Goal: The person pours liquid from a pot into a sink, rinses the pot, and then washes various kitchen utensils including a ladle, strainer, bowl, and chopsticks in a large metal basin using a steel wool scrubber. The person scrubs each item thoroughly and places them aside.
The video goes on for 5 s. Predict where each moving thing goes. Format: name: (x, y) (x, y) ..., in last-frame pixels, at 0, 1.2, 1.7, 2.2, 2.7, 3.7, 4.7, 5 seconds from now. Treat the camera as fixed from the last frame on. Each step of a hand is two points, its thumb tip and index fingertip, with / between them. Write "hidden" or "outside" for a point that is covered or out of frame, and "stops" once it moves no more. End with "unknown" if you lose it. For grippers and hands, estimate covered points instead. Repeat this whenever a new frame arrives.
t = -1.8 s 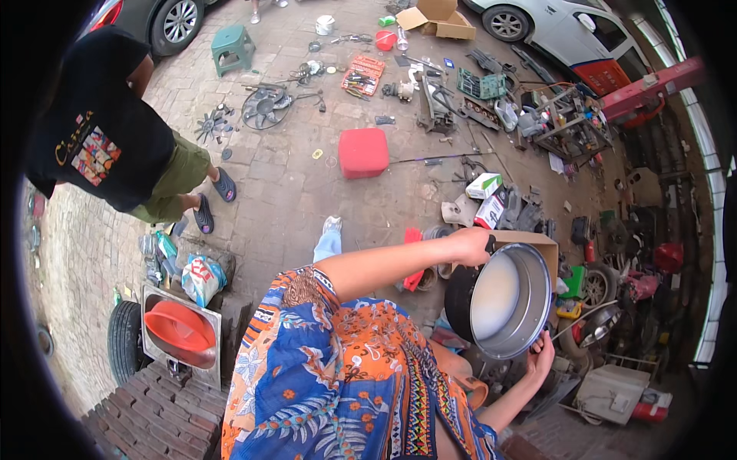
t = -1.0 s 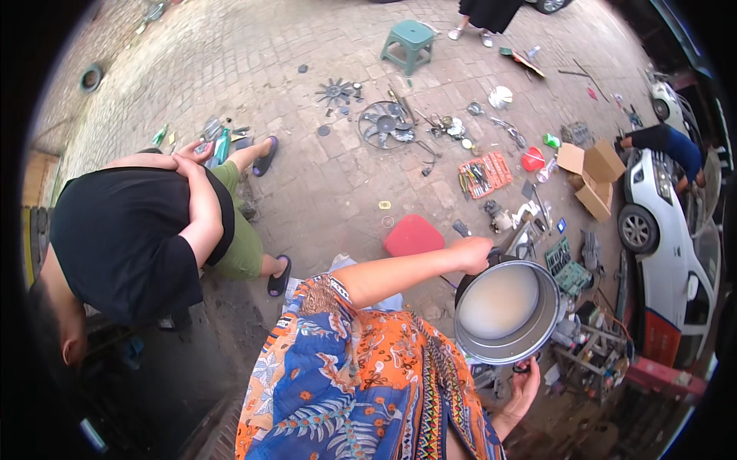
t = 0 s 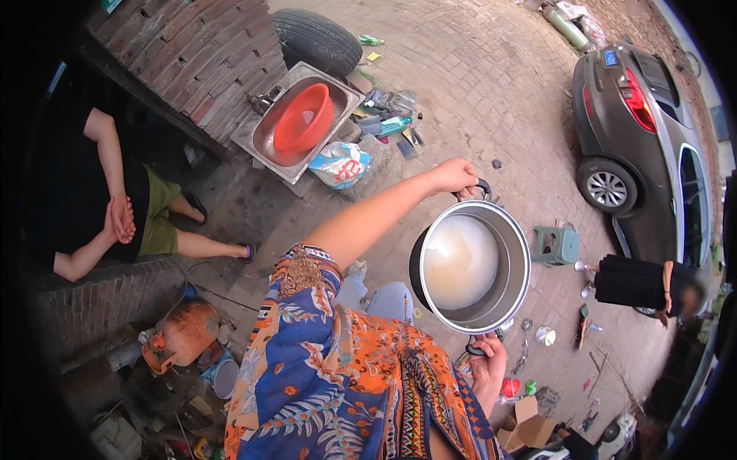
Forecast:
black two-handled metal pot: (471, 267) (440, 114) (458, 118) (447, 121) (462, 114) (452, 116) (417, 110) (408, 109)
red plastic basin: (304, 120) (299, 121) (301, 150) (292, 148) (373, 83) (356, 90) stops
steel wool scrubber: hidden hidden hidden hidden hidden (338, 100) (295, 73) (298, 71)
left hand: (476, 182)/(475, 184) (280, 129)/(279, 133) (262, 146)/(264, 150) (250, 164)/(251, 163) (345, 106)/(338, 102) (345, 101)/(341, 98) (301, 76)/(300, 80) (341, 84)/(344, 85)
right hand: (484, 339)/(486, 320) (475, 134)/(471, 131) (491, 146)/(487, 141) (482, 143)/(477, 140) (499, 135)/(493, 132) (486, 122)/(482, 123) (453, 113)/(449, 112) (449, 107)/(445, 107)

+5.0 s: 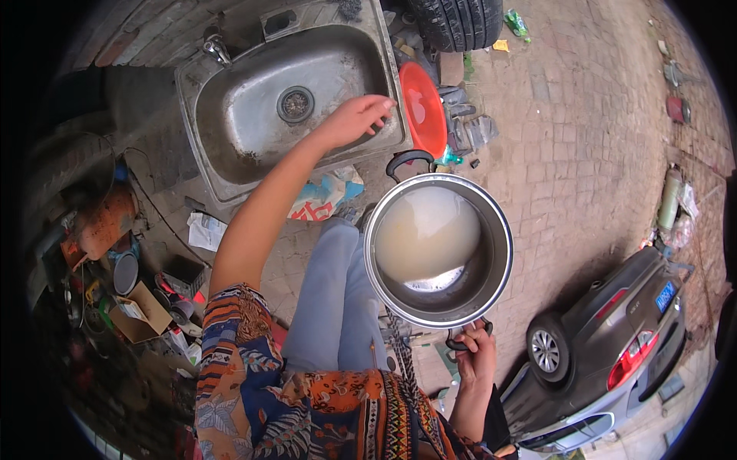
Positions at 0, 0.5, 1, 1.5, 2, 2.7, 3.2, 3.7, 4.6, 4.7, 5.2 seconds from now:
black two-handled metal pot: (439, 250) (409, 217) (361, 174) (369, 164) (348, 135) (324, 133) (264, 118) (259, 104) (333, 118) (350, 124) (336, 144)
left hand: (386, 106)/(394, 105) (327, 151)/(329, 137) (278, 147)/(285, 150) (299, 150)/(304, 162) (305, 165)/(305, 171) (258, 123)/(270, 126) (223, 64)/(226, 39) (243, 43)/(236, 39) (226, 62)/(232, 46) (217, 69)/(222, 52) (201, 117)/(201, 103)
right hand: (469, 335)/(471, 315) (506, 247)/(497, 234) (465, 138)/(448, 131) (454, 81)/(444, 84) (350, 7)/(353, 11) (420, 88)/(414, 89) (320, 153)/(321, 149) (309, 128)/(314, 126) (392, 175)/(388, 156) (404, 196)/(400, 172) (404, 212)/(400, 194)

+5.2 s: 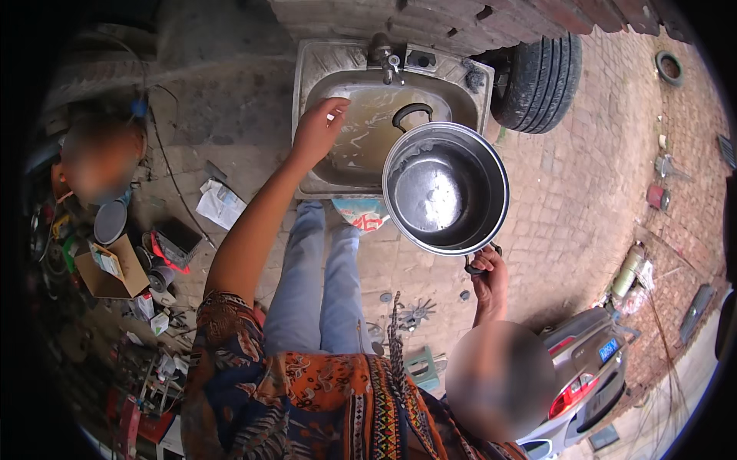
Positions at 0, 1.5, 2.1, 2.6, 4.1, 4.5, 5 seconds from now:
black two-handled metal pot: (446, 189) (380, 113) (378, 114) (379, 117) (419, 216) (323, 214) (104, 26)
left hand: (345, 115)/(349, 101) (412, 66)/(407, 62) (400, 69)/(409, 59) (397, 71)/(415, 59) (211, 226)/(215, 221) (160, 239)/(166, 233) unknown
right hand: (483, 251)/(482, 239) (425, 152)/(430, 150) (417, 160)/(414, 155) (417, 161)/(412, 155) (452, 274)/(448, 265) (367, 302)/(366, 276) (118, 49)/(129, 35)

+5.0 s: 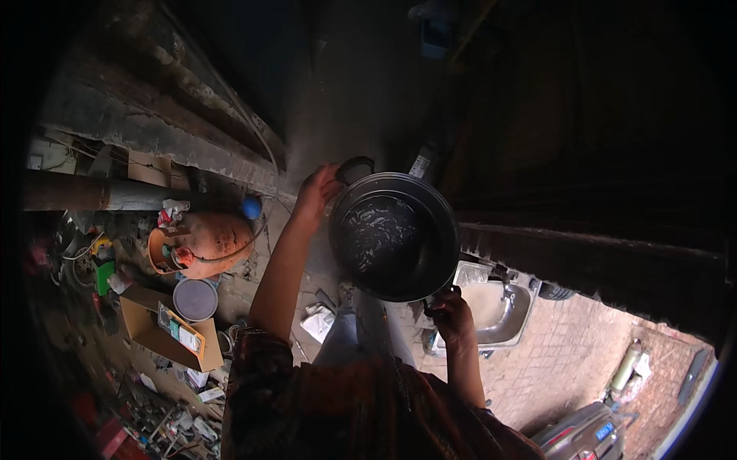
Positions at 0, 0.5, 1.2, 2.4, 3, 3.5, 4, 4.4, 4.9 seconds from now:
black two-handled metal pot: (394, 237) (391, 17) outside outside outside outside outside stops
left hand: (323, 165)/(338, 168) (326, 12)/(324, 9) outside outside outside outside outside (159, 0)/(161, 4) outside
right hand: (443, 296)/(440, 283) (457, 69)/(455, 66) outside outside outside outside outside outside outside

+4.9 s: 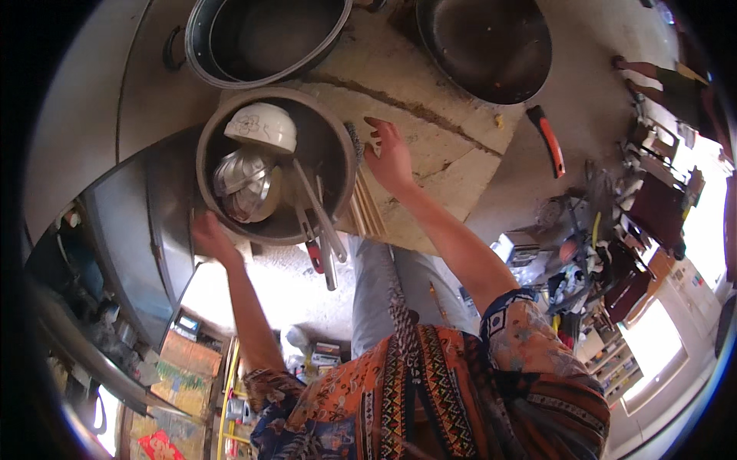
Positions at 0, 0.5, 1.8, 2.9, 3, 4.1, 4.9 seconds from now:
white floral ceramic bowl: (261, 128) (261, 128) (261, 128) (272, 155) (272, 156) (384, 65) (338, 96)
stack of steel and teal bowls: (246, 184) (246, 184) (246, 184) (297, 205) (298, 204) (300, 200) (291, 188)
dark steel wool scrubber: hidden hidden (436, 118) hidden hidden (390, 133) (390, 133)
left hand: (211, 213)/(201, 211) (271, 259)/(275, 246) (369, 218)/(365, 213) (306, 209)/(258, 202) (308, 210)/(260, 202) (286, 220)/(259, 205) (279, 209)/(247, 198)
right hand: (367, 142)/(366, 121) (375, 184)/(381, 168) (428, 119)/(435, 101) (318, 136)/(301, 112) (317, 136)/(300, 111) (412, 84)/(405, 90) (307, 181)/(269, 144)

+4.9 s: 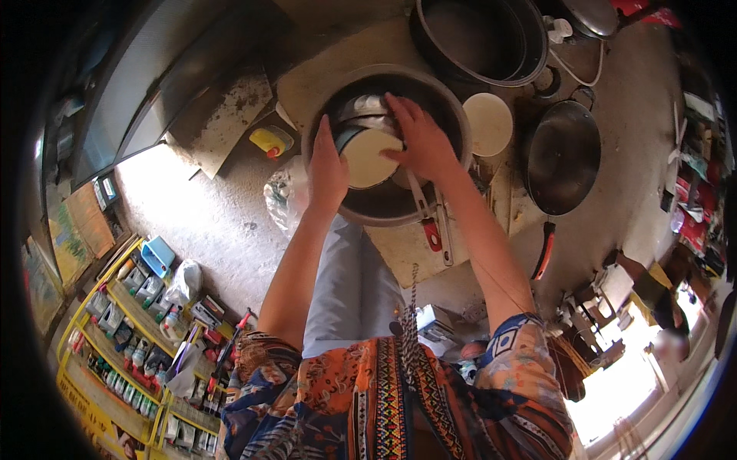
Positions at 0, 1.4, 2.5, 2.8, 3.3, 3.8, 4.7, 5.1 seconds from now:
stack of steel and teal bowls: (368, 144) (428, 130) (507, 119) (507, 119) (507, 119) (507, 119) hidden hidden
dark steel wool scrubber: (479, 175) hidden hidden hidden (498, 204) (291, 194) (292, 163) (288, 164)
left hand: (338, 151)/(325, 117) (390, 147)/(370, 94) (367, 199)/(359, 182) (366, 200)/(358, 184) (367, 203)/(361, 186) (301, 199)/(296, 185) (278, 137)/(269, 127) (278, 137)/(269, 128)
right hand: (390, 150)/(397, 98) (442, 145)/(468, 120) (492, 180)/(491, 171) (475, 185)/(483, 172) (502, 202)/(496, 193) (309, 197)/(299, 174) (291, 167)/(294, 161) (287, 168)/(288, 161)

